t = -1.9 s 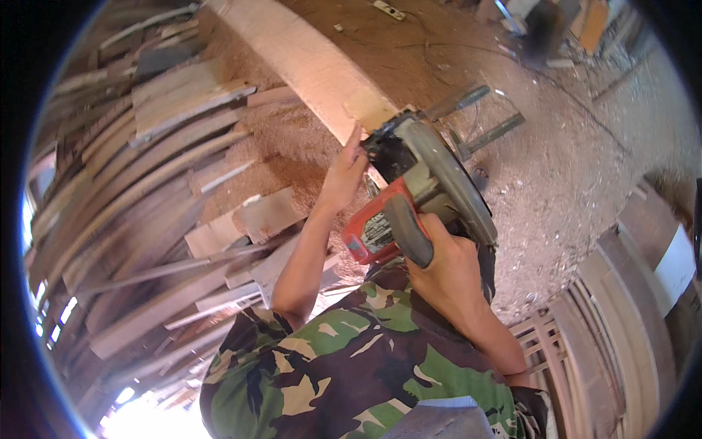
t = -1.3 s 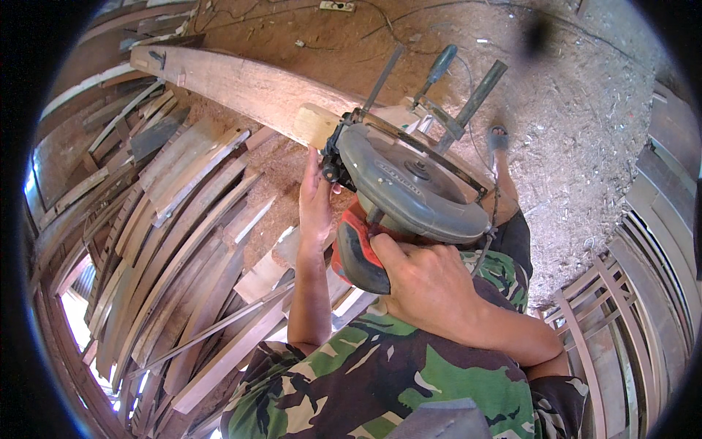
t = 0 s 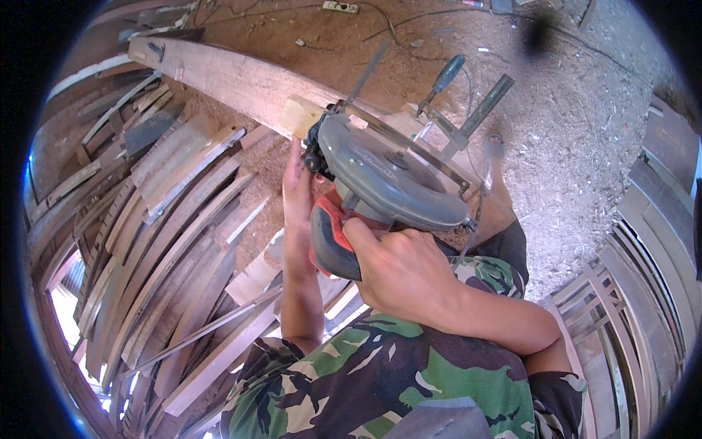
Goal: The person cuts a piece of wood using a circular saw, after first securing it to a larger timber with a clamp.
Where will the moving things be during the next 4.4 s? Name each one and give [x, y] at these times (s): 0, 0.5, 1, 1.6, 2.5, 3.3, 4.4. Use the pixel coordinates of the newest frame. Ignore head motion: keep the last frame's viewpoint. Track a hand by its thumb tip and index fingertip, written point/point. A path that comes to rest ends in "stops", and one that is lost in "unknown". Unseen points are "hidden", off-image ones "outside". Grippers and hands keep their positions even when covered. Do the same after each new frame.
red and grey circular saw: [373, 187] [332, 160] [291, 164] [435, 227] [410, 212] [397, 201] [378, 186]
left hand: [310, 153]/[314, 133] [276, 164]/[280, 137] [227, 164]/[234, 145] [365, 200]/[340, 170] [343, 180]/[328, 153] [332, 170]/[321, 145] [314, 157]/[326, 142]
right hand: [373, 263]/[367, 243] [316, 225]/[311, 202] [295, 269]/[276, 237] [437, 310]/[436, 279] [413, 286]/[409, 267] [399, 277]/[393, 259] [368, 258]/[366, 244]

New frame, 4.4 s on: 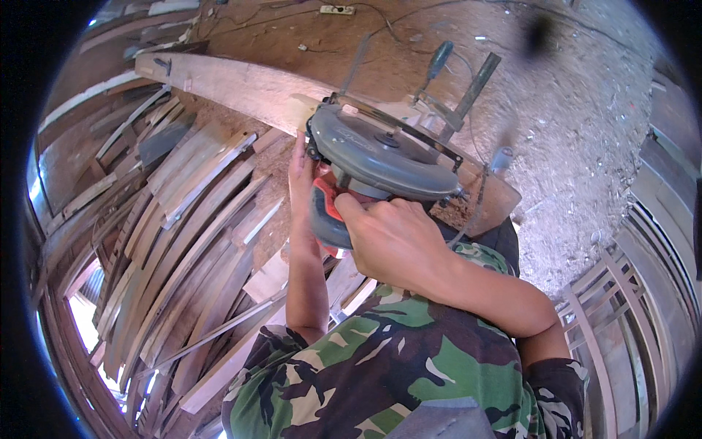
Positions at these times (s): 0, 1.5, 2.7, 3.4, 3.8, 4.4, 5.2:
red and grey circular saw: [373, 167] [537, 221] outside outside [302, 39] [312, 53] [237, 95]
left hand: [314, 147]/[326, 133] [479, 237]/[436, 220] outside/[336, 24] [326, 43]/[314, 85] [326, 82]/[331, 116] [356, 75]/[382, 107] [440, 44]/[449, 59]
right hand: [364, 233]/[361, 219] [574, 304]/[567, 289] outside outside [274, 8]/[266, 34] [266, 28]/[268, 49] [231, 90]/[226, 94]

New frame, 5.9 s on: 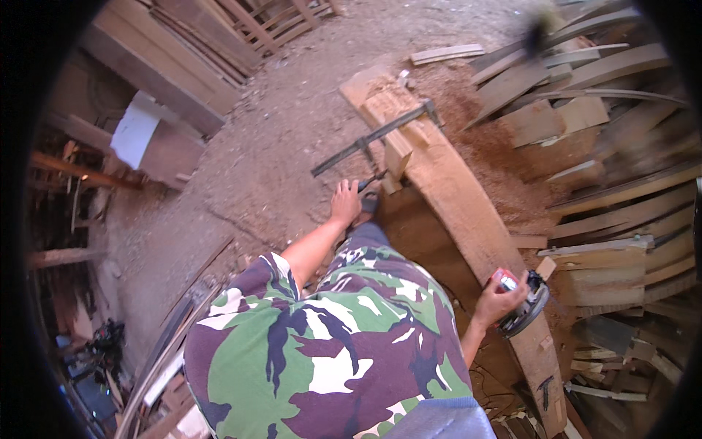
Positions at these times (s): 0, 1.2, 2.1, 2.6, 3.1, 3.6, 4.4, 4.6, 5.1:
short piece of wood with slotted end: [396, 157] [396, 157] [396, 157] [396, 157] [396, 157] [398, 184] [419, 174] [416, 168] [412, 167]
metal bar clamp with blue handle: [367, 140] [385, 141] [378, 140] [382, 148] [380, 146] [382, 145] [386, 143] stops
left hand: [356, 196]/[355, 186] [367, 166]/[364, 169] [369, 139]/[365, 146] [371, 151]/[366, 156] [366, 159]/[359, 163] [362, 161]/[355, 164] [368, 159]/[362, 164] stops
right hand: [502, 273]/[527, 271] [374, 216]/[380, 213] [352, 182]/[370, 194] [361, 198]/[361, 206] [397, 205]/[393, 207] [417, 213]/[409, 207] [407, 170]/[428, 192] [401, 166]/[426, 189] [397, 170]/[421, 187]

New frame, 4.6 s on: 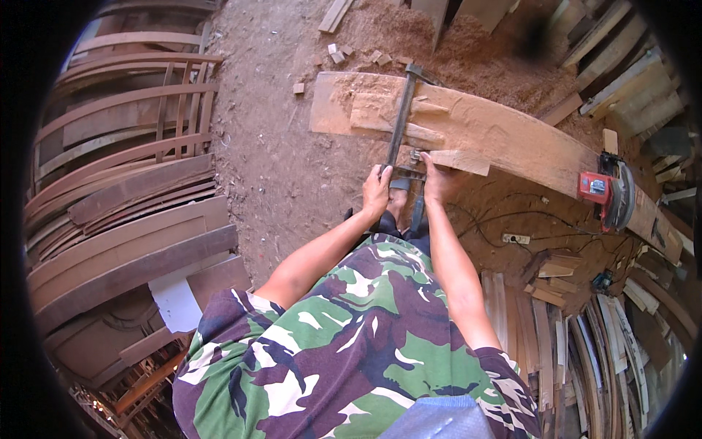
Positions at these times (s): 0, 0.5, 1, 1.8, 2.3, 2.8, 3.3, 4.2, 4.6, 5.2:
short piece of wood with slotted end: [455, 164] [448, 163] [443, 160] [442, 163] [437, 155] [437, 155] [437, 155] [437, 155] [437, 155] [449, 164]
metal bar clamp with blue handle: [395, 145] [397, 145] [397, 143] [392, 146] [391, 145] [390, 145] [386, 147] [387, 133] [382, 141] [386, 152]
left hand: [388, 168]/[386, 175] [391, 171]/[389, 179] [390, 167]/[392, 186] [386, 164]/[390, 180] [386, 160]/[389, 182] [383, 160]/[385, 182] [381, 159]/[383, 180] [400, 180]/[385, 165] [420, 193]/[413, 193] [423, 197]/[417, 198]
right hand: [425, 153]/[462, 155] [422, 159]/[456, 155] [421, 157]/[450, 154] [420, 175]/[445, 176] [410, 198]/[415, 199] [416, 210]/[409, 211] [396, 210]/[394, 209] [437, 221]/[445, 210] [565, 316]/[565, 316] [477, 184]/[471, 163]

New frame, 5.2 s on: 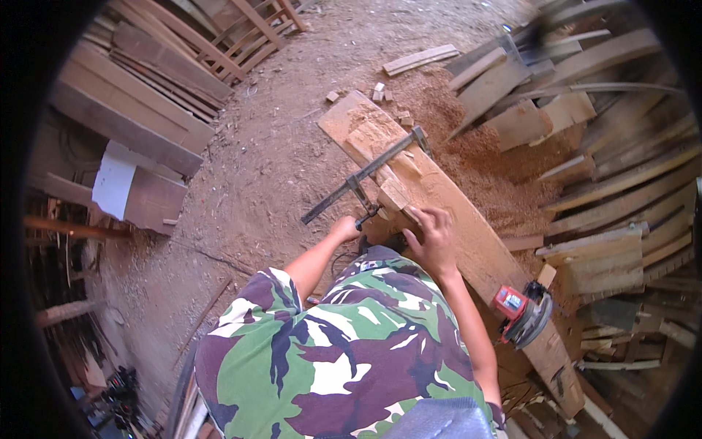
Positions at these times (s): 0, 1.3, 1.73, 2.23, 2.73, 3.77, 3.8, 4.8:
red and grey circular saw: [524, 312] [521, 306] [518, 296] [415, 259] [419, 261] [407, 253] [408, 252] [405, 241]
short piece of wood with slotted end: [397, 204] [375, 191] [393, 191] stops
metal bar clamp with blue handle: [358, 180] [367, 169] stops
left hand: [361, 233]/[356, 232] [393, 199]/[360, 177] [392, 211]/[363, 176] [365, 232]/[349, 203] [369, 230]/[358, 210] [352, 225]/[342, 206] [352, 224]/[342, 206] [346, 213]/[337, 196]
right hand: [409, 230]/[414, 211] [509, 309]/[518, 311] [509, 316]/[514, 308] [429, 298]/[431, 277] [426, 292]/[431, 274] [415, 301]/[415, 275] [415, 301]/[414, 274] [405, 284]/[409, 277]

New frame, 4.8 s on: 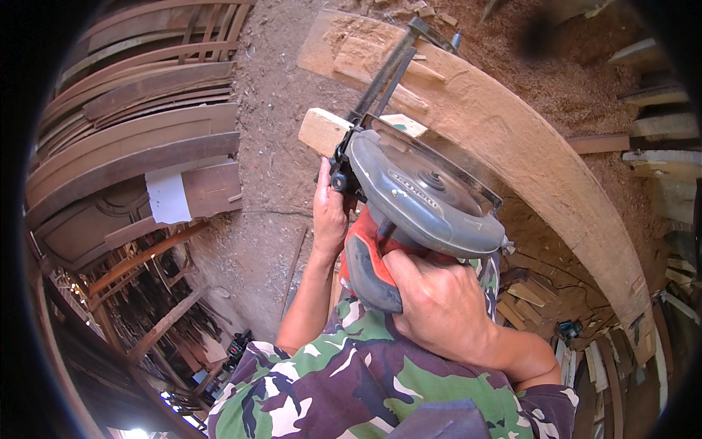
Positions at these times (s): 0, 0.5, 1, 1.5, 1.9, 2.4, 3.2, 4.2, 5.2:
red and grey circular saw: [404, 211] [394, 206] [382, 198] [365, 186] [315, 153] [267, 173] [187, 204] [179, 26] [315, 69]
left hand: [337, 177]/[330, 152] [330, 172]/[326, 148] [320, 166]/[317, 143] [309, 158]/[305, 137] [281, 135]/[284, 113] [246, 155]/[253, 130] [251, 154]/[253, 152] [250, 29]/[258, 25] [404, 71]/[441, 101]
right hand: [401, 284]/[401, 278] [389, 275]/[388, 270] [379, 276]/[374, 260] [360, 264]/[349, 242] [302, 215]/[283, 184] [253, 237]/[242, 216] [188, 224]/[188, 214] [161, 57]/[172, 38] [261, 36]/[267, 51]

